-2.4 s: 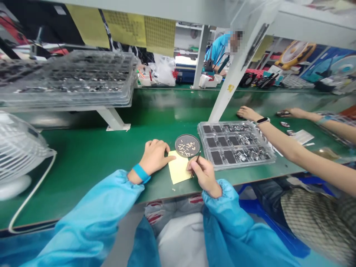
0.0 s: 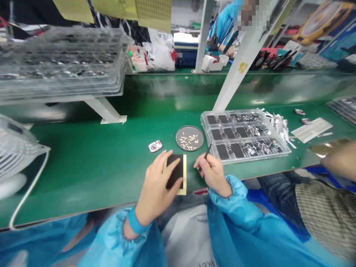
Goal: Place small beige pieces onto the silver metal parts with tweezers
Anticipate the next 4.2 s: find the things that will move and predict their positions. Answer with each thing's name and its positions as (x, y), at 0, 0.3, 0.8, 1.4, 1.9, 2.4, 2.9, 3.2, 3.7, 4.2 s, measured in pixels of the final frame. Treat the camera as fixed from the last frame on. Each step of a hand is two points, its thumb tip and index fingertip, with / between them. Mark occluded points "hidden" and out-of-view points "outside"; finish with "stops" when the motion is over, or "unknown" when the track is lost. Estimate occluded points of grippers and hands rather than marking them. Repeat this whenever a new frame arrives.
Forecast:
black tweezers: (206, 154) (204, 155) (203, 154) (203, 150) (199, 148) (200, 149) (204, 149) (202, 153) (199, 154) (198, 155)
small silver and purple casing: (155, 146) (155, 146) (155, 146) (171, 145) (175, 158) stops
left hand: (179, 176)/(180, 159) (190, 184)/(186, 160) (162, 155)/(157, 138) (179, 148)/(177, 140) (178, 156)/(176, 154) stops
right hand: (200, 158)/(195, 167) (191, 158)/(191, 156) (192, 156)/(192, 154) (191, 152)/(192, 150) (188, 150)/(190, 149) (189, 151)/(189, 150) (192, 150)/(193, 150) (187, 155)/(187, 153) stops

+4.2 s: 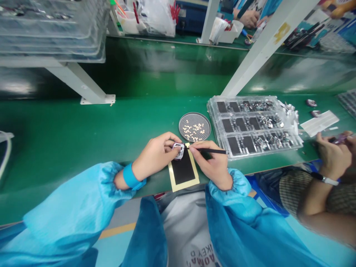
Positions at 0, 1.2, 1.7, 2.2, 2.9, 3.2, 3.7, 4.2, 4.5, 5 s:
black tweezers: (208, 150) (213, 151) (211, 151) (280, 143) (258, 98) (216, 156) (204, 140) (204, 138) (204, 138) (203, 142)
small silver and purple casing: (178, 151) (178, 148) (177, 148) (180, 142) (182, 150) (184, 149) (183, 141) (184, 141) (185, 142) (186, 144)
small metal insert: hidden hidden hidden hidden hidden (197, 159) (184, 144) stops
left hand: (182, 148)/(180, 145) (182, 141)/(182, 141) (180, 139)/(181, 138) (185, 145)/(180, 130) (184, 139)/(186, 143) (186, 144)/(188, 141) (181, 150)/(185, 132) (185, 148)/(186, 132) (184, 148)/(187, 132) (189, 152)/(188, 136)
right hand: (193, 150)/(193, 148) (195, 153)/(196, 149) (194, 154)/(196, 153) (269, 137)/(252, 147) (250, 105)/(255, 104) (201, 163)/(206, 159) (188, 144)/(191, 152) (189, 141)/(192, 152) (190, 141)/(194, 153) (186, 147)/(194, 138)

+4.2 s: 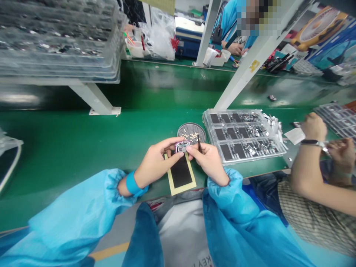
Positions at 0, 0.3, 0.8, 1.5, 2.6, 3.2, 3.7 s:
black tweezers: (199, 145) (199, 145) (199, 148) (199, 149) (203, 148) (192, 153) (199, 131)
small silver and purple casing: (182, 147) (183, 148) (184, 150) (185, 152) (182, 153) (178, 152) (170, 139)
left hand: (183, 154)/(184, 139) (182, 153)/(184, 139) (187, 156)/(186, 142) (187, 157)/(187, 144) (181, 155)/(186, 150) (179, 154)/(185, 149) (170, 142)/(173, 134)
right hand: (187, 147)/(189, 157) (187, 147)/(191, 158) (184, 152)/(191, 145) (184, 155)/(190, 147) (192, 151)/(191, 148) (185, 154)/(183, 153) (197, 133)/(194, 134)

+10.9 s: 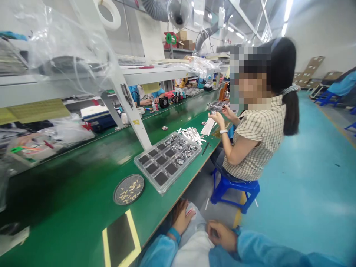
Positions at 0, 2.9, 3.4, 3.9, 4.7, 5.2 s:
black smartphone: hidden (223, 235) outside outside outside outside
left hand: (193, 212)/(191, 201) (194, 210)/(193, 210) outside/(98, 242) outside/(27, 243) unknown
right hand: (210, 239)/(211, 239) (232, 229)/(241, 220) outside (149, 212)/(156, 217) (148, 222)/(159, 224) (148, 223)/(159, 224)

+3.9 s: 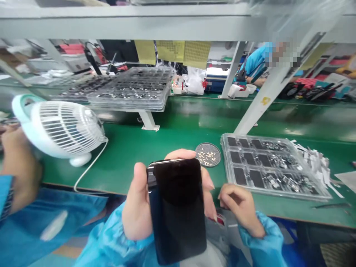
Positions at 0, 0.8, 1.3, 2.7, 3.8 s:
black smartphone: (177, 210) (171, 202) (173, 203) (177, 201) hidden
left hand: (143, 157)/(191, 153) (133, 158)/(197, 148) (142, 154)/(197, 145) (140, 152)/(187, 146) (249, 222)/(255, 206)
right hand: (221, 193)/(221, 201) (217, 200)/(217, 208) (216, 201)/(218, 207) (213, 198)/(215, 205) unknown

